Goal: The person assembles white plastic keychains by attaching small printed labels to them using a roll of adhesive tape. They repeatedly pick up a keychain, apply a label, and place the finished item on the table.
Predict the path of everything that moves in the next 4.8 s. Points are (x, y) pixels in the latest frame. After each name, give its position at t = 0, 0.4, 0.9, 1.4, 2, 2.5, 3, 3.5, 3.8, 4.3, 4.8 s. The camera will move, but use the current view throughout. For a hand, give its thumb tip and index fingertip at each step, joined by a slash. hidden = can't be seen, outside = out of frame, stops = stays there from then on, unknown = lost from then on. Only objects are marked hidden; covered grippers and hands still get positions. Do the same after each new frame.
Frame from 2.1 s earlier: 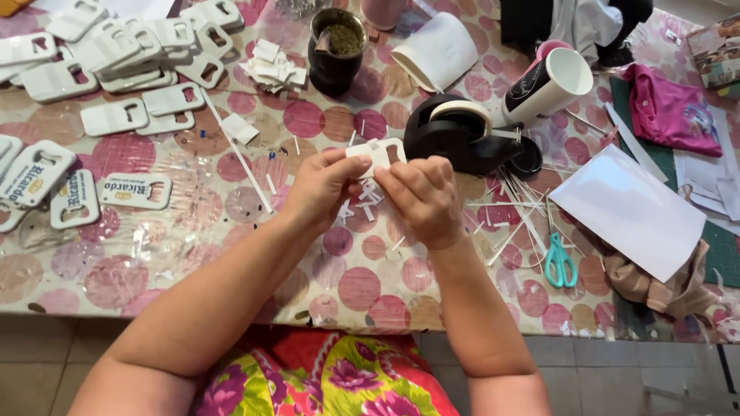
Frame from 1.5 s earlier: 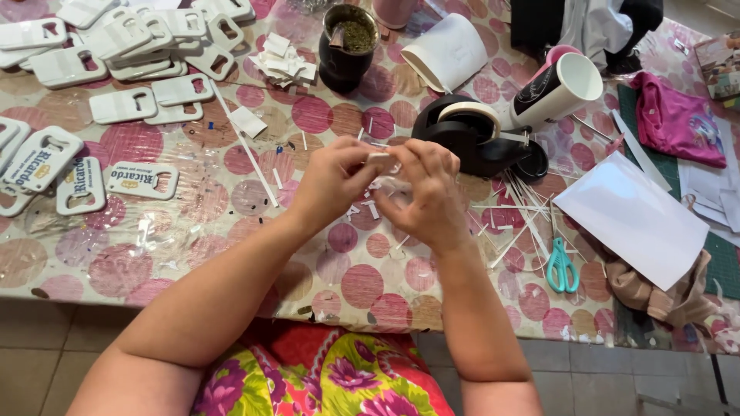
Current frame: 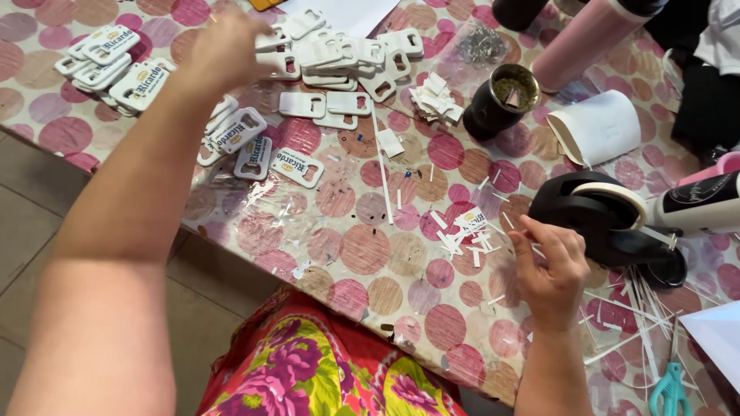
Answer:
white bottle-opener keychain: (297, 168) (298, 169) (385, 169) (495, 178) (496, 193) (504, 216) (509, 224) stops
small printed paper label: (469, 220) (469, 220) (472, 219) (555, 213) (532, 214) (531, 216) (529, 219) (518, 224) (501, 223) stops
left hand: (285, 74)/(272, 34) (283, 179)/(299, 153) (368, 169)/(384, 156) (486, 185)/(504, 171) (482, 215)/(504, 203) (502, 213)/(508, 216) (493, 226)/(511, 210) (493, 238)/(514, 198) (494, 233)/(514, 204) (492, 224)/(512, 203) (492, 225)/(513, 203)
right hand: (514, 232)/(525, 220) (508, 231)/(520, 217) (472, 222)/(481, 203) (555, 221)/(558, 217) (557, 219)/(556, 207) (497, 225)/(517, 217) (546, 224)/(556, 216) (533, 231)/(544, 230) (510, 228)/(521, 228) (514, 224)/(526, 223) (506, 236)/(540, 222)

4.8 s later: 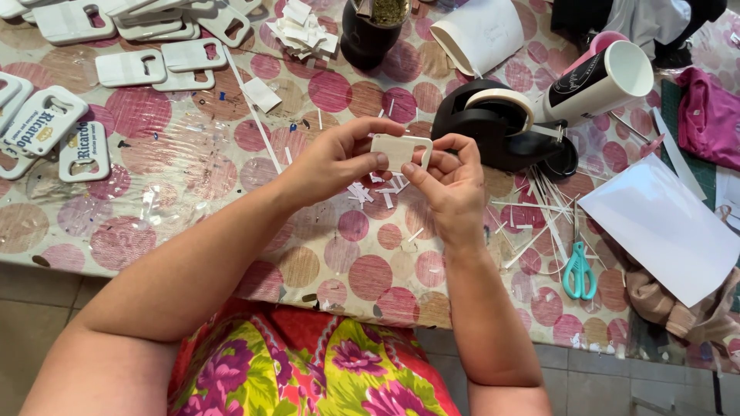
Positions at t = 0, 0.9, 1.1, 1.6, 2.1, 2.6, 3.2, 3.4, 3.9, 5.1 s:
white bottle-opener keychain: (401, 154) (404, 152) (404, 152) (405, 152) (406, 152) (403, 152) (476, 154) (481, 150) hidden (404, 127)
small printed paper label: (393, 154) (394, 152) (396, 152) (397, 152) (398, 152) (395, 150) hidden hidden hidden (395, 129)
small piece of adhesive tape: hidden hidden hidden hidden hidden hidden hidden (549, 118) hidden (465, 157)
left hand: (387, 158)/(403, 129) (379, 164)/(402, 118) (373, 175)/(409, 123) (377, 161)/(402, 125) (378, 159)/(402, 123) (391, 155)/(397, 144) (484, 139)/(488, 141) (497, 123)/(500, 125) (516, 162)/(515, 149) (405, 137)/(402, 123)
right hand: (404, 165)/(435, 142) (406, 163)/(439, 142) (408, 163)/(442, 142) (407, 163)/(441, 143) (408, 163)/(441, 143) (405, 163)/(439, 141) (538, 117)/(537, 119) (564, 119)/(562, 122) (562, 132)/(559, 135) (475, 152)/(477, 147)

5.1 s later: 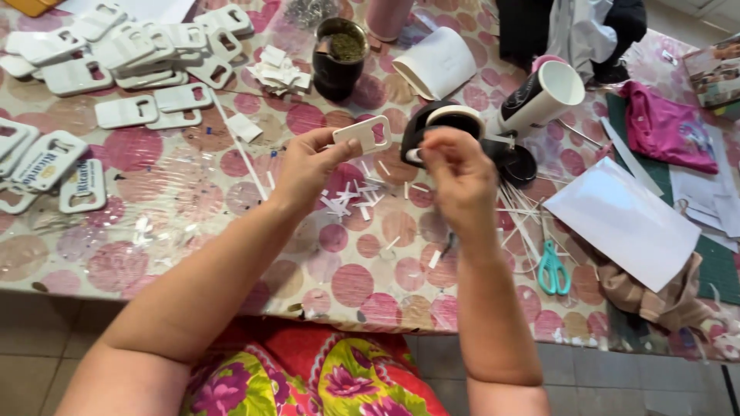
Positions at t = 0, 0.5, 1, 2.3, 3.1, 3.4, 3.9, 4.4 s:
white bottle-opener keychain: (362, 136) (362, 140) (362, 140) (359, 147) (357, 152) (359, 152) (233, 117) (45, 25)
small piece of adhesive tape: (414, 155) (363, 140) (366, 139) (361, 142) hidden hidden hidden hidden
left hand: (363, 144)/(361, 134) (358, 151)/(355, 142) (358, 151)/(357, 142) (355, 156)/(356, 153) (356, 154)/(355, 144) (359, 164)/(361, 159) (295, 139)/(296, 145) (30, 17)/(9, 30)
right hand: (422, 150)/(422, 145) (366, 149)/(365, 152) (367, 149)/(366, 152) (359, 166)/(375, 153) (354, 170)/(355, 139) (366, 161)/(367, 148) (352, 179)/(361, 140) (361, 173)/(367, 137)

